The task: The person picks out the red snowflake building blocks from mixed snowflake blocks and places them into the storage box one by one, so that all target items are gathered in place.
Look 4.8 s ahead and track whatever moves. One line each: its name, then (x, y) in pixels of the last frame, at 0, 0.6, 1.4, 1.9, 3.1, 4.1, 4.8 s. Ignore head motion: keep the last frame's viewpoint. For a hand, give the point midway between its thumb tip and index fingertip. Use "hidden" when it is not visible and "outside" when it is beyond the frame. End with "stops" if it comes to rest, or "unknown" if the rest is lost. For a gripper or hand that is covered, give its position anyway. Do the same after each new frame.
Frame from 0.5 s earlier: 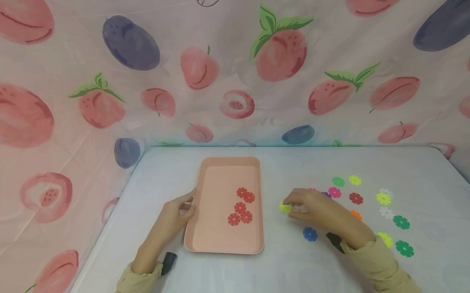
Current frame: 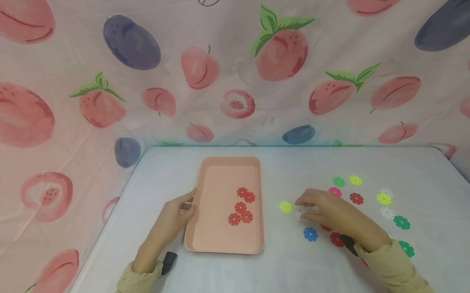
right hand: (298, 213) (310, 216) (318, 223) (323, 225) stops

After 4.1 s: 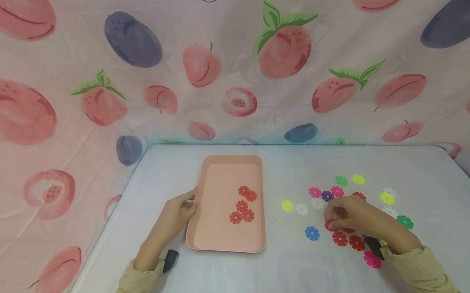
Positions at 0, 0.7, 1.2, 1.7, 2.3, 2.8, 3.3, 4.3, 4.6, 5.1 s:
red snowflake block: (331, 224) (328, 223) (320, 220) (310, 218) (295, 216) (281, 216) (270, 216) (261, 216) (256, 218) (247, 221)
right hand: (328, 227) (325, 225) (318, 221) (309, 220) (294, 218) (281, 218) (270, 219) (260, 218) (254, 219) (247, 223)

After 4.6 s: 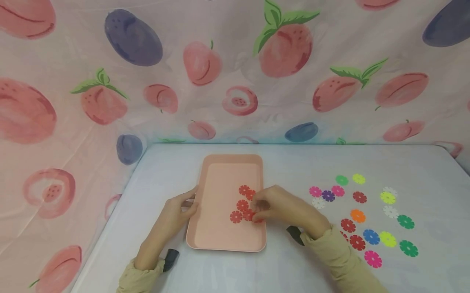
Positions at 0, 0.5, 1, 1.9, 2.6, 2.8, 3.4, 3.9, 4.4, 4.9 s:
red snowflake block: (256, 217) (248, 221) (244, 224) (243, 227) stops
right hand: (255, 219) (247, 222) (244, 225) (242, 226) (245, 224) (248, 223) (255, 221) (265, 219) (278, 216) (291, 214)

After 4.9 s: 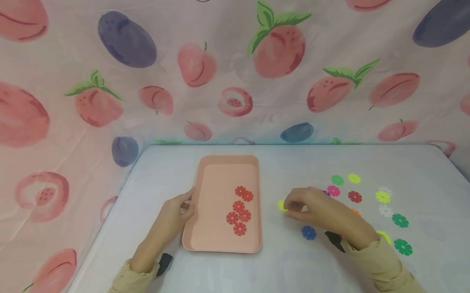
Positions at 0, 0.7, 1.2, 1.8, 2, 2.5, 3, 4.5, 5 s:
right hand: (287, 215) (304, 212) (315, 208) (333, 204) (337, 203) (344, 203) (347, 201) stops

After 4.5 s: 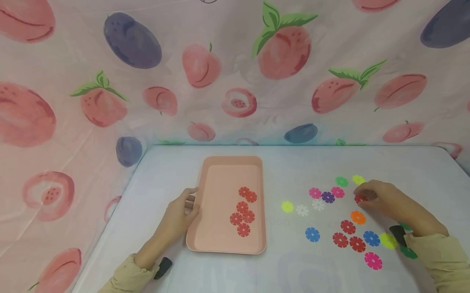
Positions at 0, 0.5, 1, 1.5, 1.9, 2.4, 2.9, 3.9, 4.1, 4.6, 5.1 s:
red snowflake block: (360, 198) (361, 198) (365, 195) (363, 195) (360, 196) (354, 196) (345, 196) (327, 197) (322, 197) (310, 197) (298, 197)
right hand: (355, 202) (354, 202) (358, 198) (360, 196) (356, 196) (350, 196) (342, 197) (322, 198) (319, 197) (308, 198) (295, 198)

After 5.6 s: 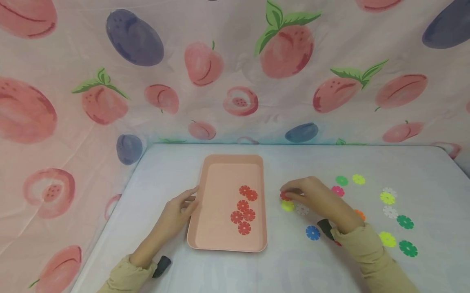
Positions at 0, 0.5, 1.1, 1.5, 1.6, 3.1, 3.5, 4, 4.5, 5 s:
red snowflake block: (286, 196) (276, 197) (266, 197) (257, 196) (256, 196) (241, 196) stops
right hand: (284, 198) (273, 199) (262, 199) (255, 198) (253, 198) (238, 196) (236, 197) (235, 195) (237, 197) (242, 198)

